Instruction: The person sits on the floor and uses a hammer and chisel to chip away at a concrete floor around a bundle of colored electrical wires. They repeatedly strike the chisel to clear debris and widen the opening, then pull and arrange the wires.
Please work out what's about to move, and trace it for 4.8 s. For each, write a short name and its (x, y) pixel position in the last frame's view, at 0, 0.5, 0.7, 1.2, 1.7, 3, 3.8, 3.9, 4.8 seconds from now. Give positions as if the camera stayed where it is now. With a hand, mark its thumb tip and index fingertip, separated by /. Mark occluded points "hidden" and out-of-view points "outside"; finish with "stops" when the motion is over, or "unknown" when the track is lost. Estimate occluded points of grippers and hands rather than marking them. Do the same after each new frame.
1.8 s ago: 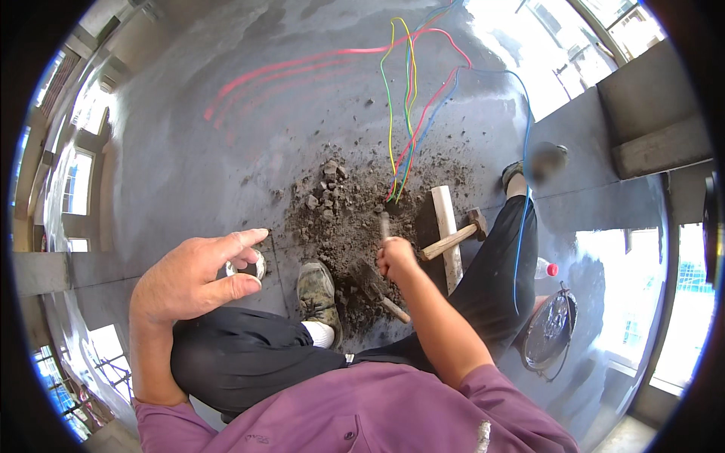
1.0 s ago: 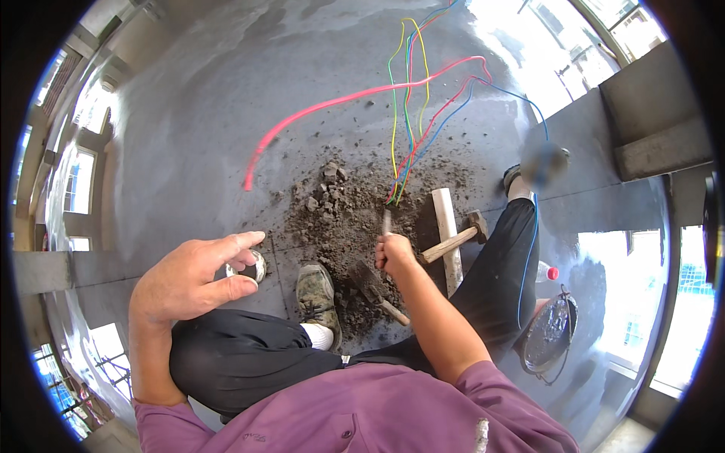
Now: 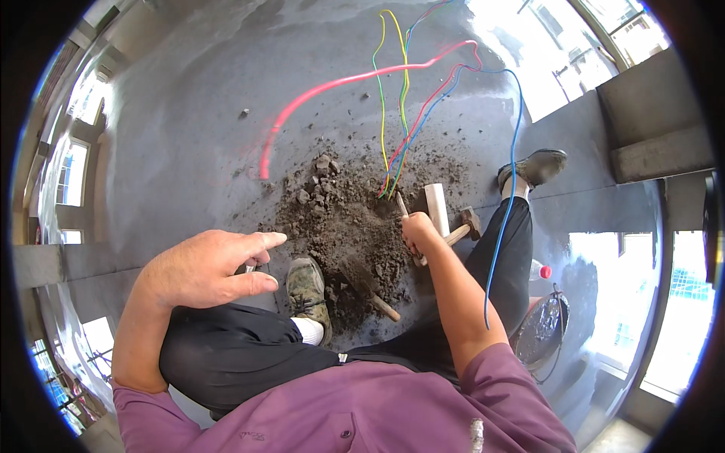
metal chisel: (402, 206) (404, 208) (401, 203) (404, 191) (384, 189) (384, 189) (388, 191) (389, 190) (396, 187)
wooden-handled hammer: (457, 234) (457, 234) (457, 234) (457, 234) (457, 233) (448, 219) (354, 191) (356, 190) (399, 176)
left hand: (271, 286)/(278, 240) (282, 294)/(285, 253) (304, 282)/(311, 247) (407, 194)/(402, 189) (387, 182)/(383, 188) (388, 185)/(387, 187) (397, 192)/(393, 191) (397, 191)/(393, 191) (404, 190)/(394, 193)
right hand: (399, 219)/(402, 231) (410, 225)/(409, 229) (410, 209)/(405, 205) (417, 186)/(407, 190) (436, 238)/(446, 247) (451, 252)/(455, 253) (415, 208)/(434, 208) (415, 208)/(435, 209) (431, 205)/(451, 208)

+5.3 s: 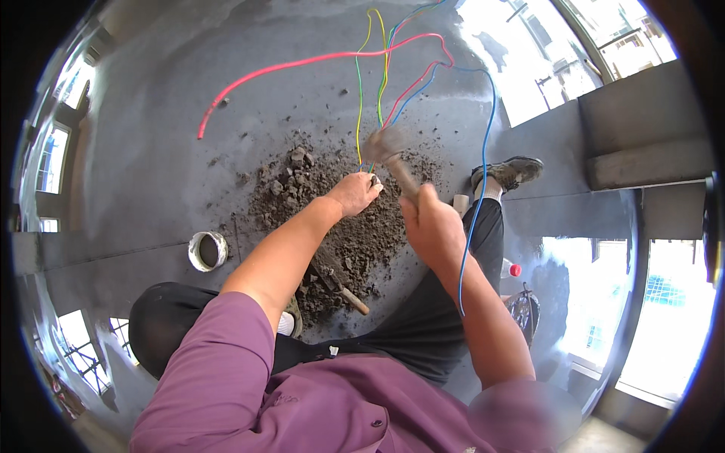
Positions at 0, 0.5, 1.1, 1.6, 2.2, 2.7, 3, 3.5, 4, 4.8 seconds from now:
metal chisel: (374, 181) (374, 186) (372, 182) (372, 186) (370, 185) (362, 192) (351, 195) (356, 182) (360, 179) (366, 175)
wooden-handled hammer: (398, 169) (388, 181) (400, 164) (398, 177) (388, 183) (403, 192) (422, 226) (429, 206) (426, 200) (392, 151)
left hand: (382, 187)/(373, 189) (380, 189)/(376, 184) (379, 186)/(372, 188) (383, 192)/(375, 191) (379, 191)/(372, 190) (372, 195)/(369, 194) (362, 197)/(361, 200) (369, 184)/(366, 188) (368, 181)/(367, 180) (375, 180)/(371, 179)
right hand: (406, 203)/(424, 208) (402, 209)/(419, 214) (402, 201)/(421, 208) (411, 206)/(426, 213) (400, 212)/(416, 218) (411, 223)/(426, 233) (423, 251)/(432, 265) (428, 235)/(433, 252) (426, 231)/(431, 247) (399, 190)/(419, 200)

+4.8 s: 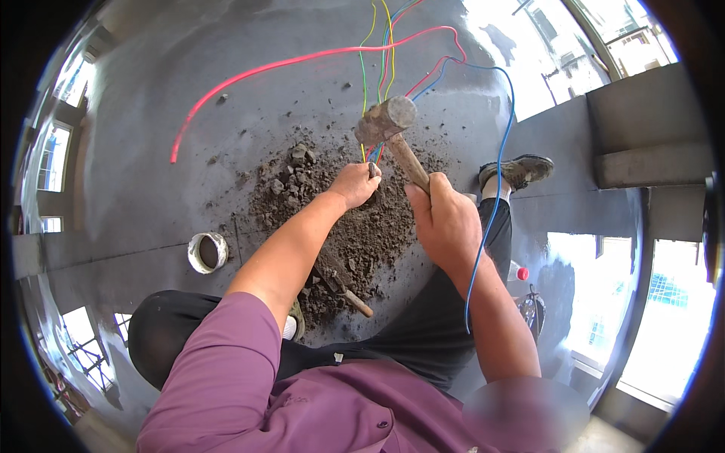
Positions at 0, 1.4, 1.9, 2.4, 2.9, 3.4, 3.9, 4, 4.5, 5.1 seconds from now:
metal chisel: (372, 172) (370, 172) (364, 184) (338, 165) (345, 158) (348, 168) (354, 164) (360, 164) (368, 167) (367, 169)
wooden-handled hammer: (400, 151) (396, 157) (415, 203) (434, 221) (426, 226) (429, 224) (411, 214) (407, 206) (384, 154) (379, 161)
bundle of colored wires: (387, 93) (387, 93) (387, 93) (387, 93) (387, 93) (402, 128) (394, 125) (399, 128) (396, 117) (396, 117)
left hand: (381, 179)/(377, 177) (380, 180)/(376, 179) (370, 186)/(365, 186) (344, 160)/(339, 164) (353, 158)/(346, 161) (361, 167)/(352, 170) (368, 165)/(361, 166) (370, 166)/(363, 167) (378, 170)/(365, 166) (379, 174)/(369, 172)
right hand: (407, 193)/(428, 204) (409, 192)/(426, 202) (420, 234)/(432, 246) (430, 245)/(430, 261) (423, 249)/(424, 266) (425, 249)/(426, 263) (414, 244)/(424, 257) (408, 237)/(423, 248) (391, 193)/(412, 197) (395, 194)/(413, 197)

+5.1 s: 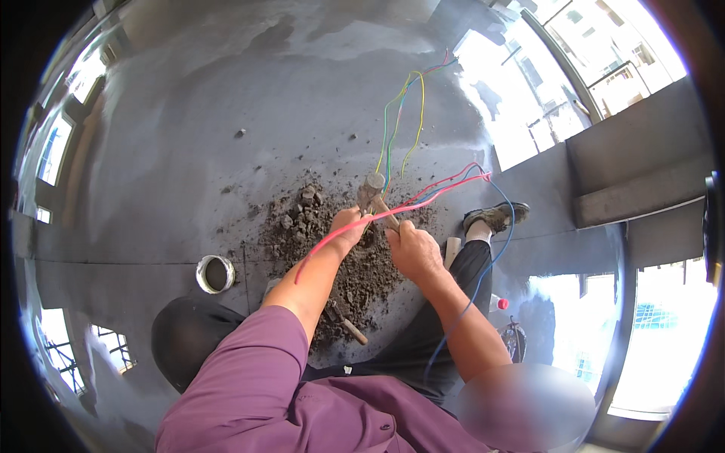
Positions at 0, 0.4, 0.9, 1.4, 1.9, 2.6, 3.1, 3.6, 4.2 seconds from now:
metal chisel: (364, 213) (354, 213) (353, 212) (341, 207) (341, 207) (356, 230) stops
wooden-handled hammer: (379, 205) (370, 203) (381, 207) (408, 274) (405, 265) (415, 263) (410, 271) (355, 296) (356, 273)
left hand: (374, 218)/(365, 216) (367, 217)/(358, 217) (362, 213)/(353, 216) (346, 202)/(344, 209) (345, 202)/(346, 206) (368, 232)/(367, 230) stops
right hand: (392, 233)/(406, 237) (380, 229)/(395, 233) (391, 238)/(406, 244) (408, 297)/(417, 306) (404, 284)/(408, 295) (410, 284)/(409, 296) (404, 292)/(413, 292) (369, 300)/(383, 300) (374, 285)/(386, 289)

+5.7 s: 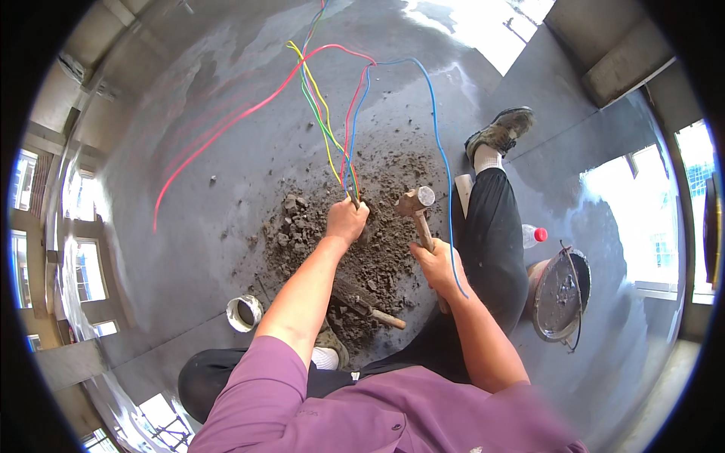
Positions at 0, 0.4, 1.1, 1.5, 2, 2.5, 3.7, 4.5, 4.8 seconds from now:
metal chisel: (355, 203) (339, 216) (335, 200) hidden hidden hidden (339, 196) (324, 204) (345, 230)
wooden-handled hammer: (420, 223) (422, 221) (414, 224) (335, 229) (332, 215) (329, 212) (394, 241) (394, 241) (388, 246)
left hand: (362, 204)/(358, 208) (341, 209)/(339, 216) (347, 197)/(344, 199) (351, 205)/(350, 204) (351, 205)/(349, 208) (357, 202)/(355, 204) (346, 196)/(342, 197) (339, 204)/(330, 205) (350, 229)/(349, 220)
right hand: (413, 247)/(422, 260) (413, 244)/(423, 257) (407, 249)/(420, 260) (347, 254)/(372, 246) (342, 232)/(367, 233) (345, 225)/(371, 234) (400, 257)/(413, 273) (400, 256)/(413, 271) (396, 264)/(412, 275)

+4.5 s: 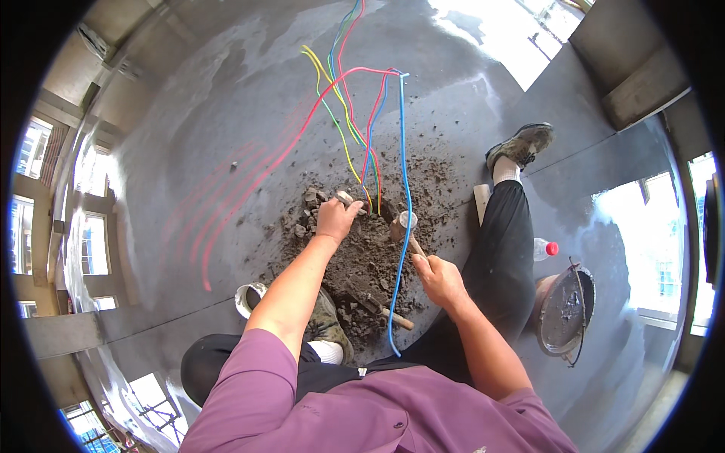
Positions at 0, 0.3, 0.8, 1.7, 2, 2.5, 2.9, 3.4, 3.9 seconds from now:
metal chisel: (344, 199) (363, 228) (374, 230) (373, 228) (368, 223) (347, 203) (351, 200) (347, 206) (370, 205)
wooden-handled hammer: (411, 241) (405, 245) (406, 283) (399, 271) (391, 255) (393, 269) (387, 275) (385, 273) (398, 242)
left hand: (359, 201)/(350, 201) (368, 226)/(367, 217) (379, 230)/(377, 225) (372, 223)/(373, 217) (372, 223)/(371, 213) (353, 204)/(351, 202) (361, 202)/(359, 203) (354, 206)/(351, 204) (375, 212)/(368, 207)
right hand: (417, 257)/(426, 273) (411, 264)/(426, 276) (412, 286)/(419, 283) (402, 274)/(412, 276) (402, 267)/(411, 268) (401, 280)/(414, 281) (396, 285)/(410, 285) (393, 284)/(407, 285) (397, 257)/(414, 265)

